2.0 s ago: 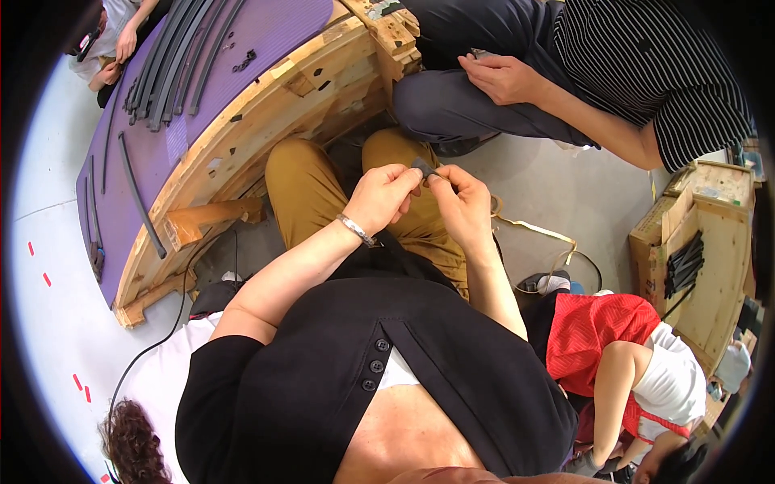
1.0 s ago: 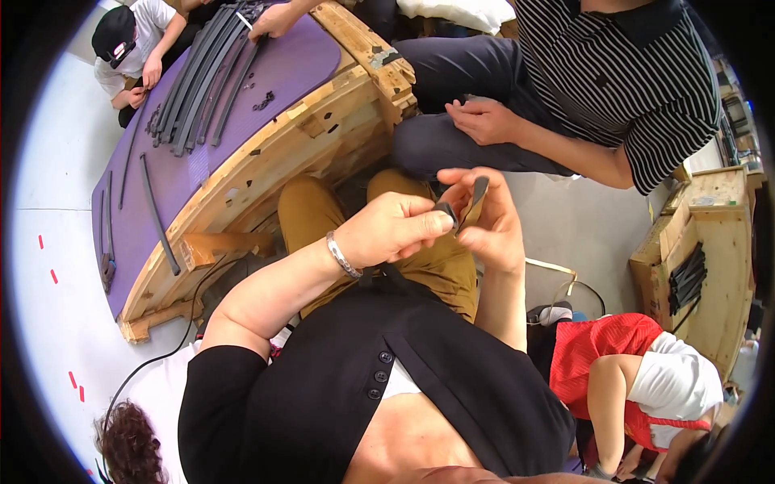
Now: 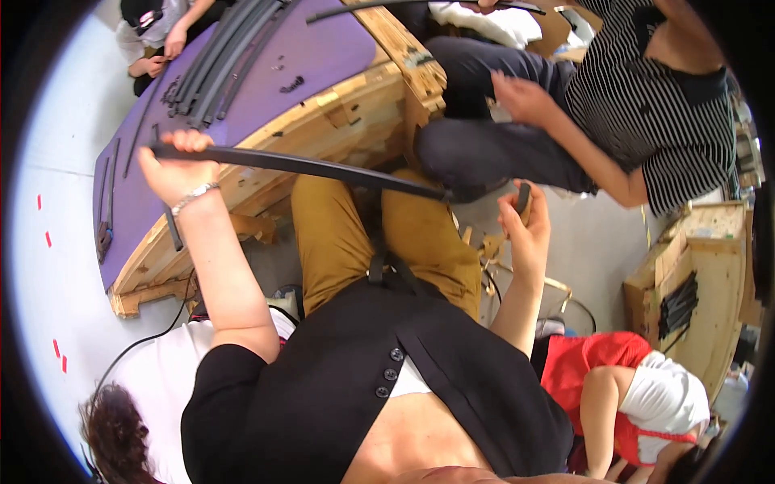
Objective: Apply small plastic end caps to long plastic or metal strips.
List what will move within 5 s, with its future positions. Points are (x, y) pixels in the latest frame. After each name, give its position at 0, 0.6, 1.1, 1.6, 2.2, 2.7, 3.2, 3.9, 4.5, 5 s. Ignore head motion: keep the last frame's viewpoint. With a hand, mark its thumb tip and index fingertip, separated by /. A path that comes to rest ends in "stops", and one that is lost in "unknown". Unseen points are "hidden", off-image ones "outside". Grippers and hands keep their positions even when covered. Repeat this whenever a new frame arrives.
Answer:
long dark gray strip: (297, 166) (340, 231) (351, 247) (345, 241) (357, 240) (357, 240) (338, 239) (348, 236) (359, 233) (374, 229)
short dark flexible strip: (522, 198) (460, 213) (458, 215) (464, 214) (476, 224) (498, 224) (493, 229) (490, 230) (488, 228) (480, 230)
small black end cap: hidden hidden hidden hidden (283, 92) (388, 177) (452, 229) (449, 230) (451, 228) (477, 215)
left hand: (147, 145)/(169, 142) (221, 245)/(238, 238) (235, 251)/(261, 250) (228, 221)/(233, 239) (279, 93)/(276, 89) (380, 177)/(381, 172) (446, 234)/(449, 224) (446, 237)/(451, 224) (448, 232)/(454, 222) (474, 220)/(475, 213)
right hand: (505, 205)/(517, 183) (450, 219)/(455, 206) (446, 223)/(452, 209) (451, 223)/(457, 211) (465, 233)/(470, 221) (488, 227)/(493, 219) (484, 232)/(488, 224) (481, 232)/(486, 224) (481, 233)/(484, 223) (485, 235)/(476, 219)

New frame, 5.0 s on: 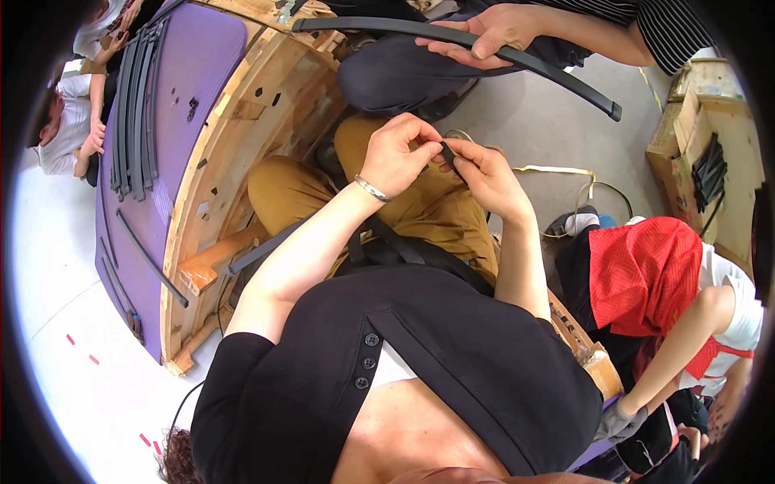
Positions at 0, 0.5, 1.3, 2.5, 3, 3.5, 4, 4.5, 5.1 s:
long dark gray strip: (309, 220) (309, 220) (332, 208) (352, 201) (349, 204) (396, 173) (392, 174) (392, 173) (396, 166)
short dark flexible strip: (449, 157) (453, 162) (444, 160) (435, 147) (425, 142) (428, 149) (410, 156) stops
small black end cap: (438, 142) (431, 135) (418, 165) (412, 146) (404, 147) (407, 157) hidden hidden hidden
left hand: (437, 148)/(436, 140) (426, 137)/(421, 131) (406, 171)/(400, 162) (411, 153)/(408, 164) (407, 155)/(404, 168) (407, 161)/(412, 175) stops
right hand: (457, 162)/(440, 147) (469, 146)/(456, 131) (455, 161)/(454, 165) (418, 149)/(422, 149) (411, 144)/(414, 146) (412, 157)/(415, 161) (419, 160)/(421, 171) (412, 161)/(418, 171) (413, 158)/(420, 172)

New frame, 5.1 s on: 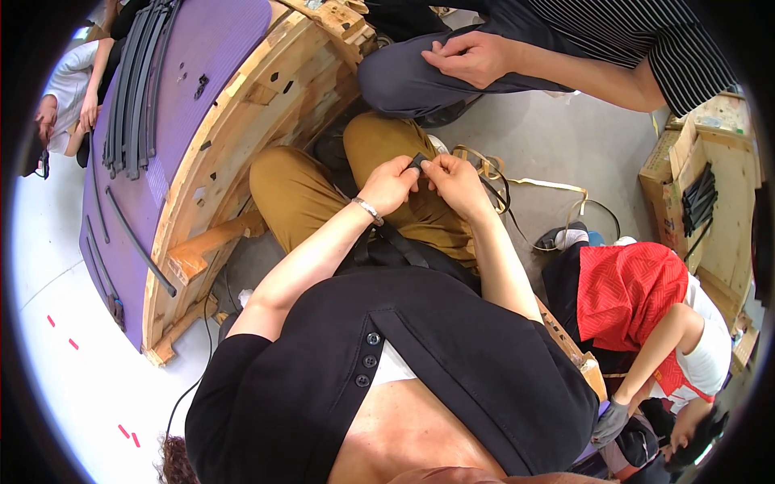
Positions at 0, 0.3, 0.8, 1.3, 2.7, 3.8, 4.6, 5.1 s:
long dark gray strip: (409, 169) (409, 176) (410, 178) hidden hidden (422, 164) (419, 161) (373, 219)
short dark flexible strip: (419, 161) (422, 162) (425, 166) hidden hidden (448, 157) (441, 155) (453, 144)
left hand: (416, 167)/(417, 179) (415, 151)/(418, 174) (416, 152)/(419, 177) (427, 153)/(426, 173) (440, 154)/(438, 174) (432, 164)/(427, 167) (420, 167)/(418, 166) (376, 239)/(359, 229)
right hand: (425, 163)/(430, 178) (424, 163)/(427, 176) (431, 172)/(434, 179) (439, 166)/(436, 171) (448, 152)/(442, 157) (435, 154)/(438, 150) (426, 156)/(429, 155) (443, 141)/(445, 152)

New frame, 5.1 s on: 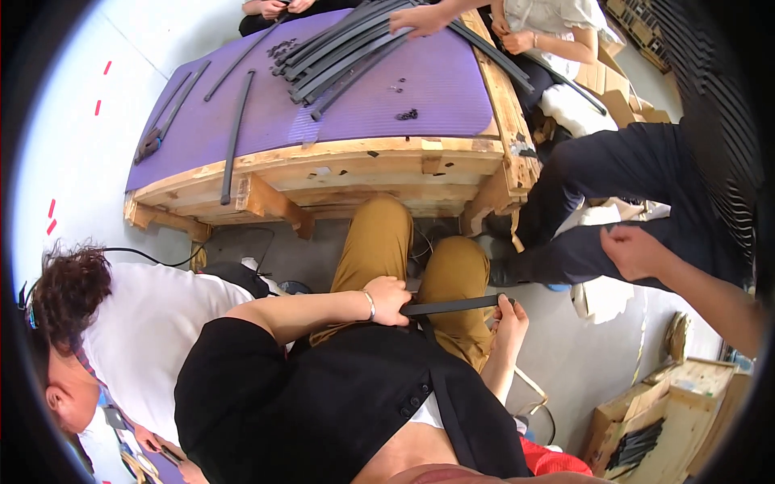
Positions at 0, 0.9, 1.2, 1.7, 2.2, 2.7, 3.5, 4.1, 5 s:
long dark gray strip: (418, 309) (347, 52) (347, 53) (349, 56) hidden hidden hidden hidden hidden
short dark flexible strip: (509, 302) hidden hidden hidden hidden hidden hidden hidden (542, 320)
long dark gray strip: (490, 52) (490, 52) (490, 52) (490, 52) (490, 52) (490, 52) (490, 52) (487, 45) (447, 178)
long dark gray strip: (361, 73) (361, 73) (361, 73) (361, 73) (364, 75) (364, 73) (378, 52) (369, 64) (369, 64)
left hand: (407, 322)/(399, 306) (348, 63)/(334, 59) (376, 45)/(363, 40) (391, 71)/(381, 58) (378, 73)/(369, 74) (376, 72)/(373, 72) (395, 44)/(394, 45) (519, 82)/(524, 82) (525, 253)/(540, 235)
right hand: (504, 296)/(500, 304) (508, 293)/(507, 292) (510, 289)/(509, 290) (511, 280)/(509, 282) (508, 277)/(504, 278) (508, 276)/(504, 278) (509, 279)/(505, 281) (516, 282)/(511, 285) (544, 318)/(537, 320)

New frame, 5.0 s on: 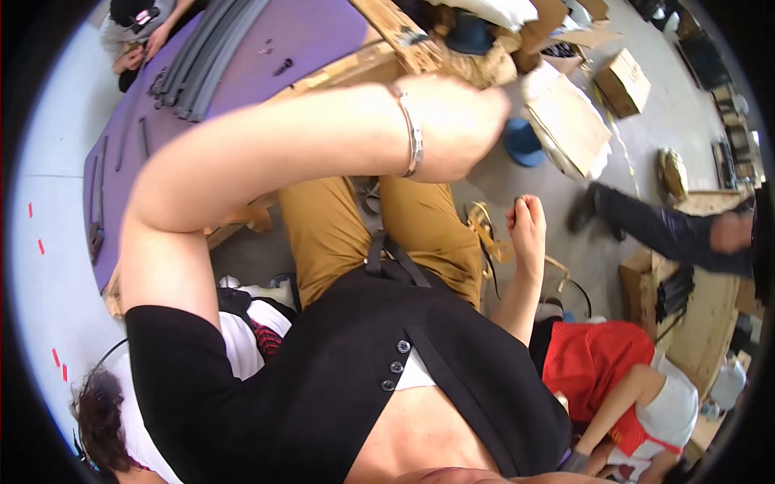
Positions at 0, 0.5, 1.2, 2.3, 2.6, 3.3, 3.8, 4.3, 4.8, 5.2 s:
short dark flexible strip: (521, 201) (525, 204) (481, 213) (457, 208) (456, 208) (459, 203) (454, 183) (472, 189) (501, 191) (497, 200)
long dark gray strip: (355, 100) (367, 215) (367, 207) (351, 206) stops
small black end cap: hidden hidden hidden hidden hidden hidden hidden hidden (273, 44) (416, 153)
left hand: (453, 133)/(463, 108) (455, 209)/(455, 194) (467, 197)/(465, 190) (450, 188)/(449, 178) (449, 189)/(448, 179) (450, 187)/(450, 179) (394, 110)/(390, 102) (275, 53)/(277, 51) (269, 48)/(270, 44) (409, 148)/(409, 147)
right hand: (521, 198)/(515, 203) (529, 203)/(524, 206) (487, 196)/(474, 200) (467, 186)/(458, 187) (462, 188)/(456, 188) (466, 187)/(459, 187) (458, 187)/(460, 185) (479, 194)/(481, 192) (506, 196)/(505, 197) (502, 206)/(501, 207)

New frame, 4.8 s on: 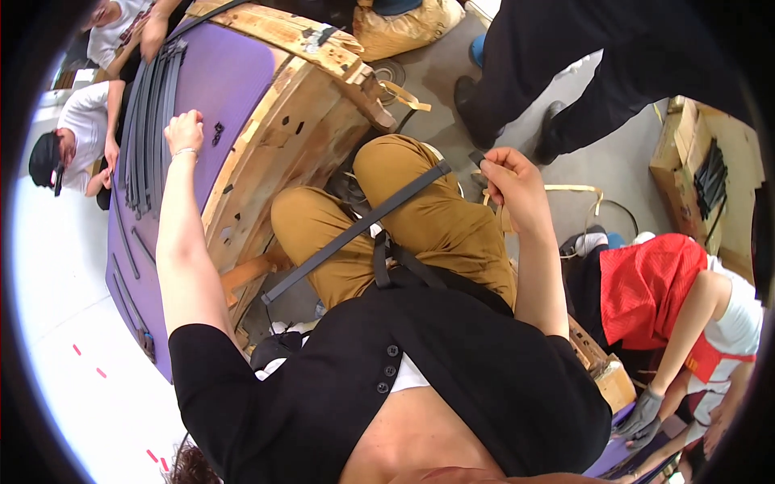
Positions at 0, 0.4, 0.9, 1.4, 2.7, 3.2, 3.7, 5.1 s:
short dark flexible strip: (478, 159) (481, 167) (476, 169) hidden (448, 163) (446, 165) (449, 161) (453, 172)
long dark gray strip: (357, 229) (357, 229) (365, 224) (363, 224) (359, 230) (343, 236) (370, 225) (382, 217)
small black end cap: (200, 116) (377, 153) (439, 167) stops
left hand: (199, 122)/(197, 117) (367, 153)/(367, 150) (435, 165)/(431, 164) (431, 164)/(431, 159) (438, 179)/(436, 164) (432, 176)/(433, 164) (431, 172)/(426, 170) (434, 166)/(430, 172)

